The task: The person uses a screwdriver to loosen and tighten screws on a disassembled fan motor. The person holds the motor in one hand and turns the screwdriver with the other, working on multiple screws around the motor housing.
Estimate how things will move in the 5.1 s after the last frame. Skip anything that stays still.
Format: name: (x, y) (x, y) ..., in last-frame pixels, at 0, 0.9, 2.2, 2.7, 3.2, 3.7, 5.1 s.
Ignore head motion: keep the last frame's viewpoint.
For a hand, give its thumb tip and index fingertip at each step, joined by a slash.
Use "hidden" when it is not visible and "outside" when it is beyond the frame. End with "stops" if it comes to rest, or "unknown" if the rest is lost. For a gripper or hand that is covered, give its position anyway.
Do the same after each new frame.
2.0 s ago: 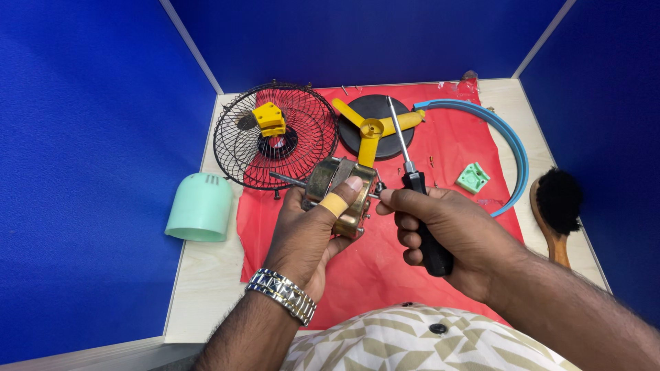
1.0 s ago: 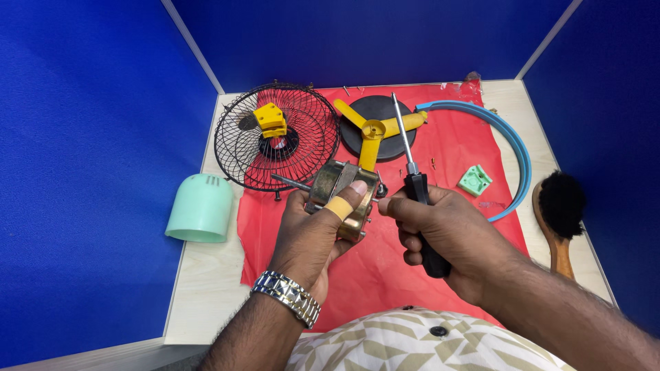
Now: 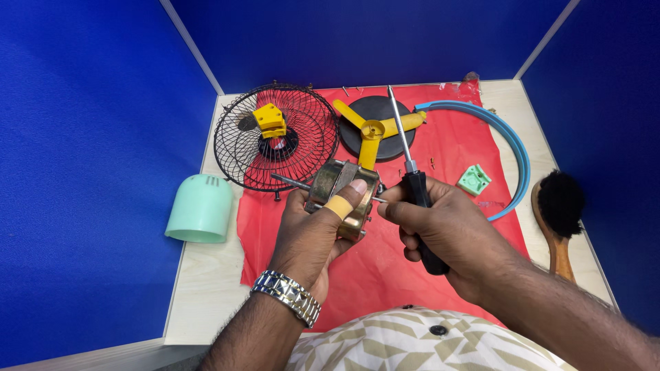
metal fan motor: (342, 198) (340, 196) (344, 197) (344, 196) (344, 196) (338, 198) (331, 188)
black-handled screwdriver: (416, 185) (414, 188) (413, 180) (411, 194) (407, 196) (420, 183) (431, 210)
long metal screw: (379, 200) (376, 197) (378, 200) (379, 200) (380, 200) (377, 198) (421, 223)
left hand: (357, 186)/(334, 189) (355, 183)/(332, 185) (359, 186)/(335, 188) (358, 186)/(333, 190) (358, 183)/(333, 187) (353, 187)/(329, 189) (302, 169)/(325, 163)
right hand: (383, 203)/(393, 211) (391, 189)/(398, 207) (381, 203)/(389, 211) (387, 199)/(387, 216) (387, 192)/(382, 212) (385, 199)/(387, 205) (435, 233)/(437, 222)

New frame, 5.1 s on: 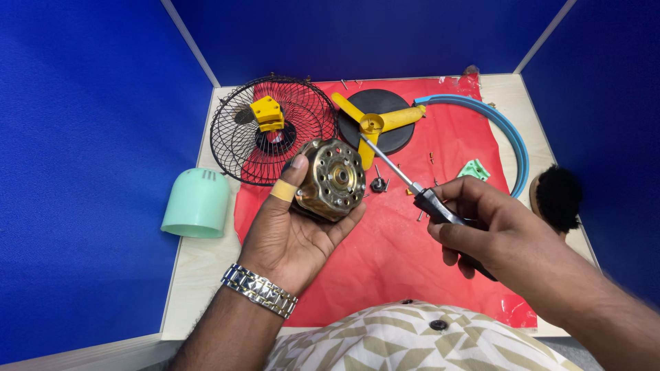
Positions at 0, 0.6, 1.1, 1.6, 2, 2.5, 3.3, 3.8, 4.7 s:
metal fan motor: (328, 180) (349, 190) (355, 167) (327, 181) (306, 178) (293, 180) (294, 181) (291, 181) (285, 179)
black-handled screwdriver: (429, 203) (400, 156) (408, 153) (397, 170) (393, 210) (392, 213) (392, 214) (392, 218) (390, 220)
left hand: (298, 161)/(322, 156) (291, 150)/(354, 168) (298, 151)/(355, 157) (287, 155)/(327, 159) (283, 154)/(296, 156) (280, 158)/(291, 161) (281, 158)/(292, 163) (288, 164)/(286, 164) (293, 164)/(277, 160)
right hand: (434, 226)/(436, 214) (382, 175)/(381, 166) (382, 164)/(381, 168) (401, 203)/(403, 199) (404, 240)/(410, 216) (407, 243)/(410, 219) (410, 244)/(408, 222) (415, 244)/(410, 221) (403, 228)/(401, 236)

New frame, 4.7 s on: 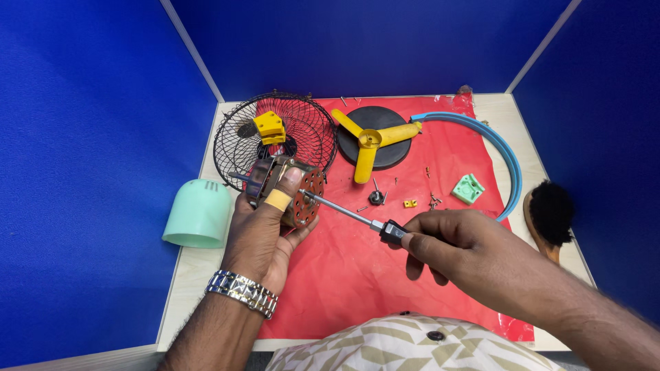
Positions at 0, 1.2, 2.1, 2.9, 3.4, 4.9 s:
left hand: (293, 176)/(277, 172) (300, 179)/(286, 172) (300, 180)/(286, 175) (301, 184)/(293, 180) stops
right hand: (402, 239)/(399, 247) (404, 251)/(403, 241) (407, 241)/(406, 224) (425, 240)/(423, 231) (421, 243)/(416, 227) (422, 242)/(421, 231)

